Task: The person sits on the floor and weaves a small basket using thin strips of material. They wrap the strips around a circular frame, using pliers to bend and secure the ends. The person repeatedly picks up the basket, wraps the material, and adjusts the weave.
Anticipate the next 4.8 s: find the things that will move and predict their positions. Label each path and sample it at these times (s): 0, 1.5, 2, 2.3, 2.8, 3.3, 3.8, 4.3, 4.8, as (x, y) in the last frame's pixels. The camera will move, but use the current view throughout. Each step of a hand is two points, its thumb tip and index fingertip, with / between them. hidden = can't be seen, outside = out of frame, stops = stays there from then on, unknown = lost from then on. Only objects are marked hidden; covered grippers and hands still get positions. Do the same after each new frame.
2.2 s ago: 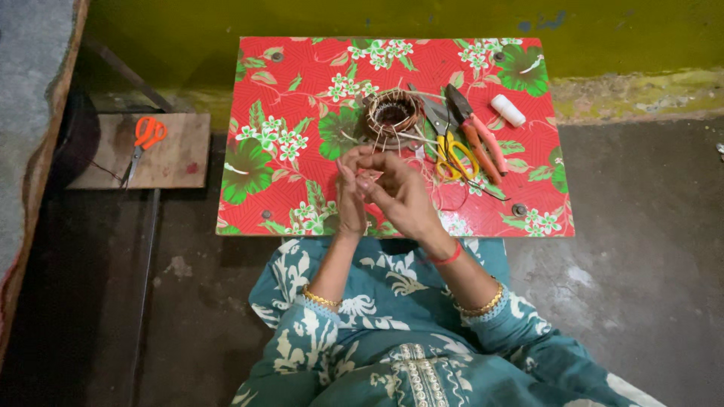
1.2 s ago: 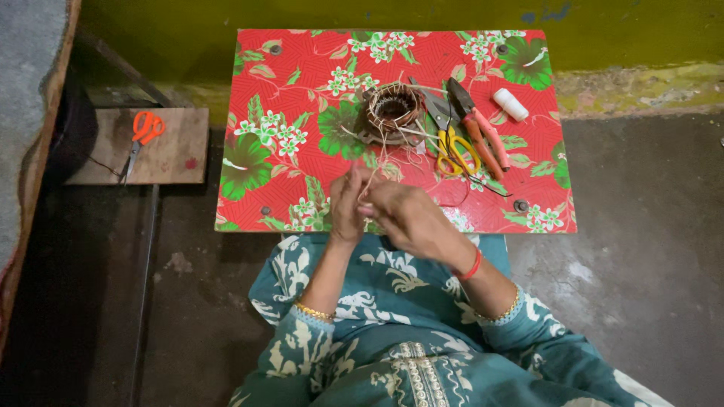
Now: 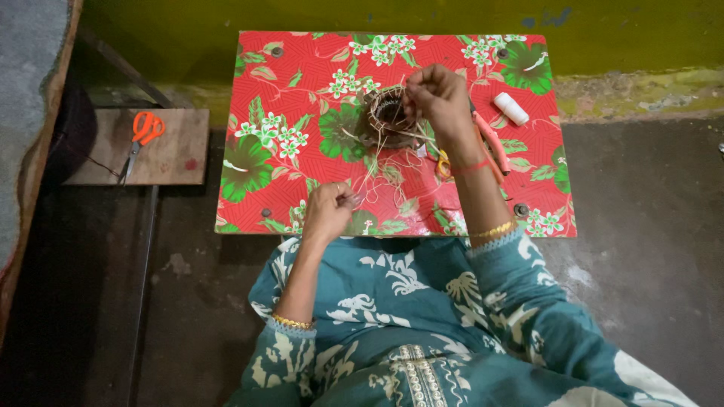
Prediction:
thin cream string: (377, 164) (388, 156) (387, 163) (387, 165) (382, 161) (371, 164) (372, 168) (373, 173) (369, 183)
left hand: (351, 198)/(352, 201) (387, 143)/(377, 145) (381, 145)/(373, 146) (388, 148)/(375, 147) (383, 157)/(373, 152) (365, 140)/(362, 140) (371, 137)/(351, 112) (376, 150)/(359, 116) (356, 141)/(352, 117)
right hand: (412, 86)/(413, 86) (411, 157)/(411, 134) (408, 154)/(409, 136) (410, 155)/(409, 138) (399, 154)/(399, 139) (386, 157)/(385, 147) (387, 158)/(385, 149) (377, 178)/(376, 169) (346, 238)/(354, 234)

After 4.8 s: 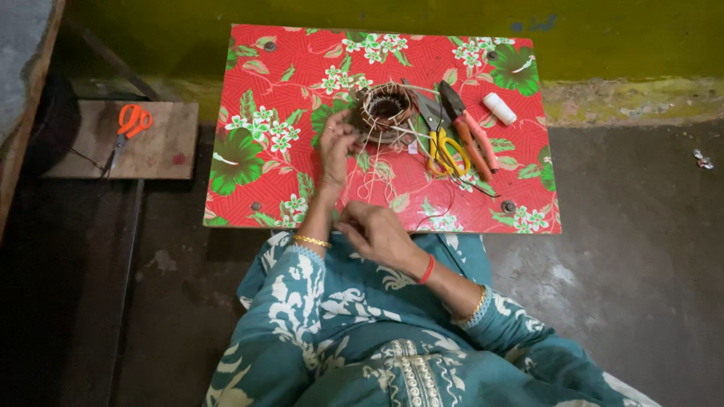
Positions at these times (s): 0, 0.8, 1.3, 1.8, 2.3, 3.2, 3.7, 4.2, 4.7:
thin cream string: (364, 175) (377, 166) (382, 184) (382, 172) (364, 163) (374, 137) (382, 167) (360, 168) (381, 167)
left hand: (351, 134)/(348, 110) (367, 175)/(365, 156) (370, 204)/(376, 197) (370, 174)/(382, 163) (358, 167)/(362, 170) (351, 178)/(354, 176) (379, 246)/(385, 244) (342, 171)/(343, 168) (386, 196)/(385, 206)
right hand: (341, 228)/(348, 224) (391, 152)/(395, 141) (381, 174)/(380, 164) (393, 176)/(391, 152) (404, 110)/(413, 106) (418, 17)/(418, 9) (394, 56)/(390, 40) (375, 193)/(380, 186) (424, 163)/(421, 177)

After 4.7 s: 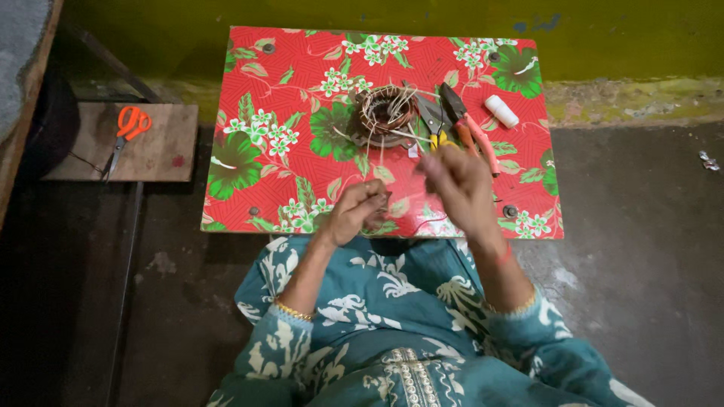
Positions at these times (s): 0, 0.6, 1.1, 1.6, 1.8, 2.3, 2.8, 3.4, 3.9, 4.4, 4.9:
thin cream string: (381, 167) (405, 220) (375, 187) (388, 210) (366, 204) (368, 191) (367, 172) (367, 170) (373, 131) (373, 127) (371, 110)
left hand: (387, 197)/(385, 206) (400, 227)/(402, 227) (374, 175)/(369, 185) (386, 210)/(385, 213) (347, 161)/(346, 170) (358, 169)/(363, 151) (353, 176)/(360, 168) (358, 140)/(345, 136) (381, 140)/(367, 121) (373, 138)/(367, 121) (372, 134)/(367, 117)
right hand: (425, 163)/(422, 177) (377, 166)/(382, 172) (406, 165)/(407, 165) (385, 181)/(384, 183) (397, 246)/(396, 237) (387, 170)/(388, 155) (372, 205)/(360, 180) (395, 168)/(397, 160) (395, 166)/(397, 162) (395, 166)/(400, 163) (380, 131)/(378, 120)

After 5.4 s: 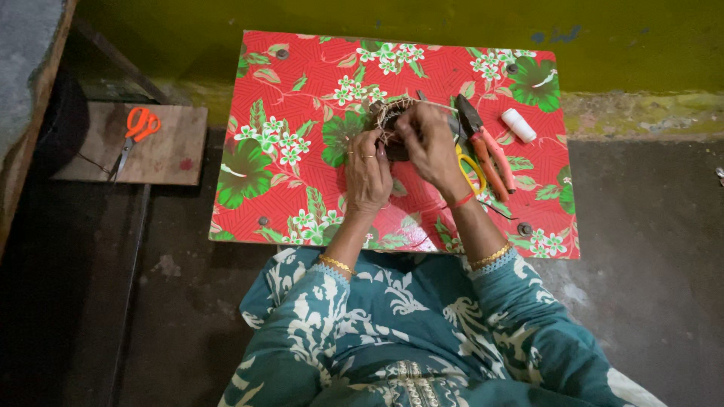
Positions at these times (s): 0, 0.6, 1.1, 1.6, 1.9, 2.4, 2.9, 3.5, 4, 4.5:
thin cream string: (385, 119) (389, 122) (388, 121) (400, 139) (384, 166) (388, 166) (391, 148) (383, 163) (382, 170) (409, 217)
left hand: (381, 147)/(377, 128) (379, 146)/(375, 127) (376, 146)/(367, 122) (387, 148)/(383, 123) (363, 158)/(370, 131) (397, 174)/(395, 144) (395, 157)/(397, 150) (356, 144)/(381, 128) (402, 218)/(395, 238) (454, 360)/(446, 350)
right hand: (399, 124)/(404, 123) (402, 111)/(407, 103) (401, 105)/(404, 109) (411, 97)/(415, 95) (386, 154)/(407, 147) (403, 156)/(400, 158) (444, 124)/(407, 114) (383, 191)/(375, 199) (516, 150)/(476, 143) (392, 195)/(395, 211)

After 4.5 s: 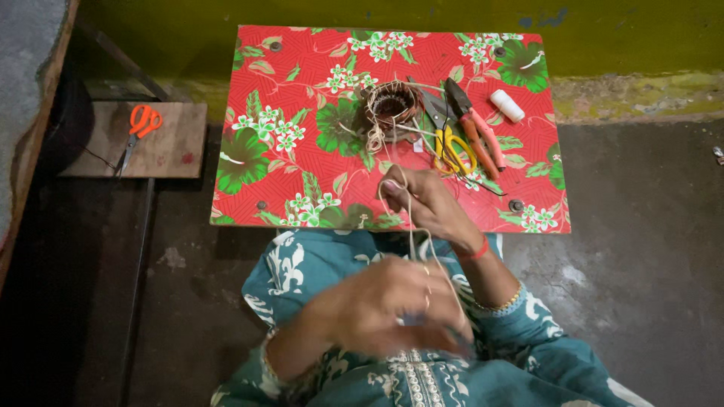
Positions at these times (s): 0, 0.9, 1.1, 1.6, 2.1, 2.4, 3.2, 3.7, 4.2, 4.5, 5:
thin cream string: (402, 203) (388, 182) (396, 196) (465, 194) (398, 205) (419, 192) (415, 145) (397, 163) (400, 160) (398, 161) (394, 160)
left hand: (447, 341)/(440, 332) (419, 228)/(399, 246) (405, 252)/(406, 250) (378, 181)/(376, 196) (421, 229)/(415, 226) (395, 210)/(377, 219) (367, 133)/(356, 131) (380, 128)/(372, 131) (380, 125)/(373, 133) (370, 122)/(367, 132) (384, 126)/(370, 126)
right hand: (385, 183)/(389, 200) (381, 186)/(371, 164) (382, 191)/(389, 190) (459, 167)/(444, 184) (385, 224)/(382, 207) (420, 188)/(426, 198) (412, 151)/(408, 153) (400, 167)/(404, 154) (400, 167)/(405, 154) (399, 167)/(404, 148) (398, 165)/(406, 143)

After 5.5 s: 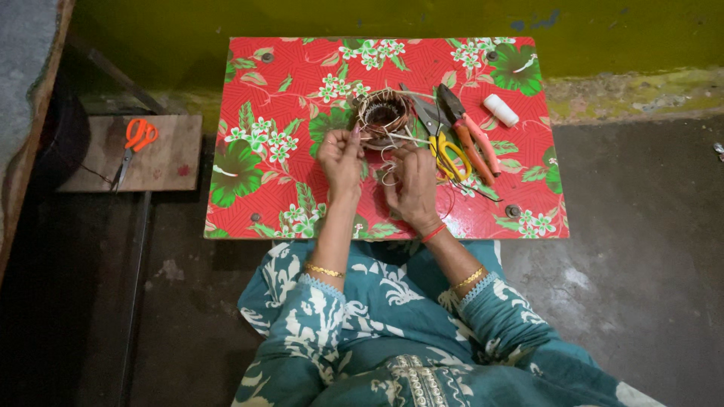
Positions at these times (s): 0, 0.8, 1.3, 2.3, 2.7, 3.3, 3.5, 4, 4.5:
thin cream string: (387, 167) (378, 151) (373, 169) (359, 189) (363, 179) (369, 187) (366, 198) (369, 177) (383, 193)
left hand: (357, 130)/(353, 136) (334, 156)/(343, 164) (312, 158)/(336, 149) (233, 230)/(273, 262) (321, 172)/(347, 165) (386, 230)/(354, 245) (382, 279)/(335, 270) (351, 201)/(365, 167) (381, 263)/(381, 263)
right hand: (391, 174)/(395, 153) (398, 159)/(401, 149) (361, 202)/(359, 205) (377, 167)/(375, 160) (344, 251)/(341, 248) (364, 200)/(353, 170) (373, 179)/(372, 162) (361, 224)/(358, 219) (381, 165)/(371, 150)

